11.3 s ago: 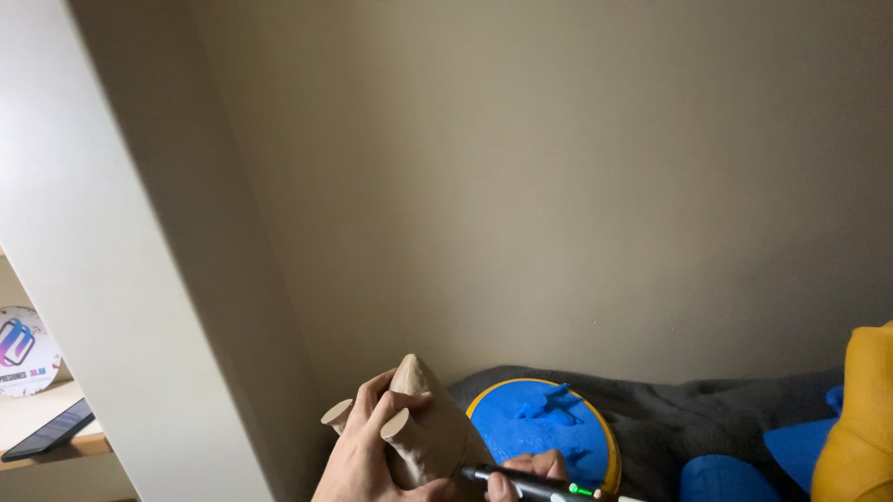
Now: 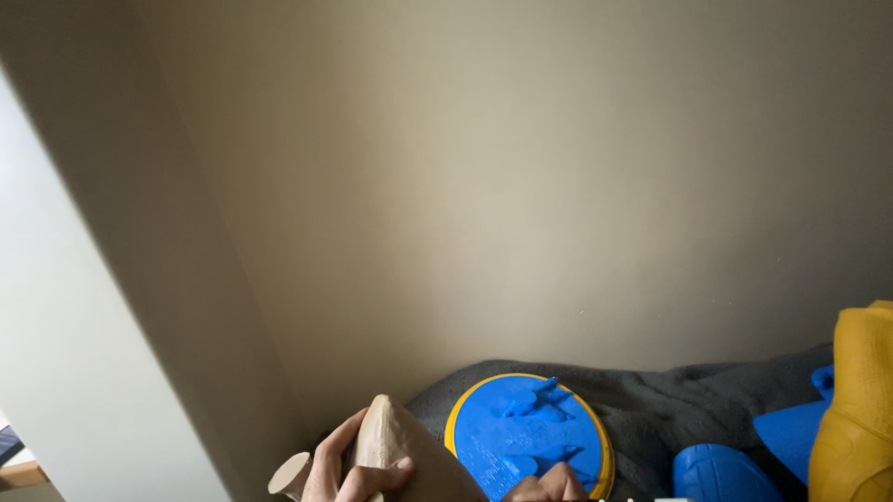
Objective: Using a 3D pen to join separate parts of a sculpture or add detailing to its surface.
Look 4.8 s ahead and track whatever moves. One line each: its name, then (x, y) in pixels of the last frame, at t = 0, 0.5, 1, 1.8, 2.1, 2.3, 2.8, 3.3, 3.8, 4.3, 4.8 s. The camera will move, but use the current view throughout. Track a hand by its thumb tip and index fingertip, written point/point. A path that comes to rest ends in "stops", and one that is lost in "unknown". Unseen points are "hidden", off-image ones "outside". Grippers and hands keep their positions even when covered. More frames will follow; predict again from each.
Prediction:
beige animal sculpture: (416, 474) (414, 476) (420, 500) outside stops
black and white 3D pen: hidden hidden (609, 490) (578, 458) (580, 454) (576, 448) (568, 449) (564, 442) (548, 418) (548, 421) (553, 440)
left hand: (407, 470)/(395, 451) (408, 468)/(395, 464) outside/(402, 432) (422, 495)/(397, 397) (422, 496)/(397, 400) (421, 496)/(396, 403) (417, 490)/(392, 397) (416, 494)/(391, 403) outside/(383, 409) stops

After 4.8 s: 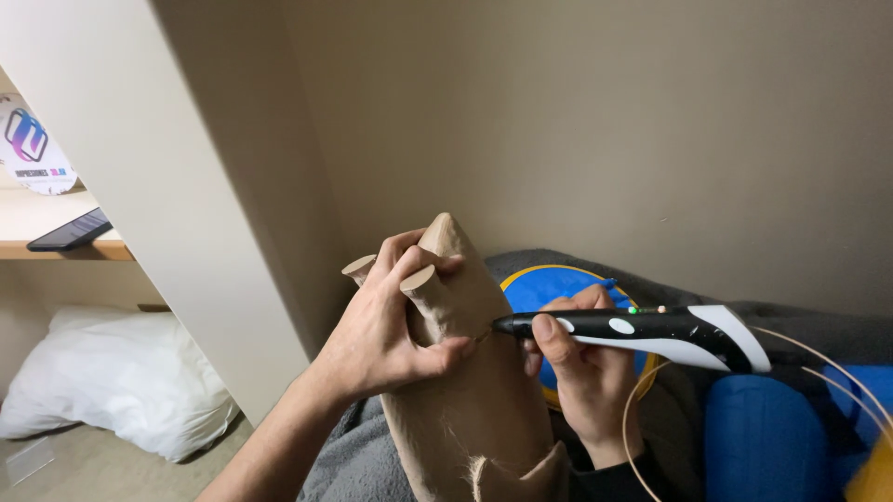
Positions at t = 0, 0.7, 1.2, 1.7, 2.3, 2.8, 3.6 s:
black and white 3D pen: (632, 333) (640, 316) (636, 340) (632, 329) (615, 303) (620, 319) (598, 350)
left hand: (459, 351)/(450, 264) (467, 352)/(457, 263) (464, 350)/(455, 262) (464, 341)/(455, 256) (463, 326)/(454, 251) (478, 317)/(469, 245) (479, 295)/(476, 247)
right hand: (539, 322)/(556, 327) (557, 296)/(569, 308) (542, 324)/(561, 327) (541, 318)/(559, 320) (540, 292)/(552, 303) (540, 305)/(555, 311) (513, 326)/(538, 324)

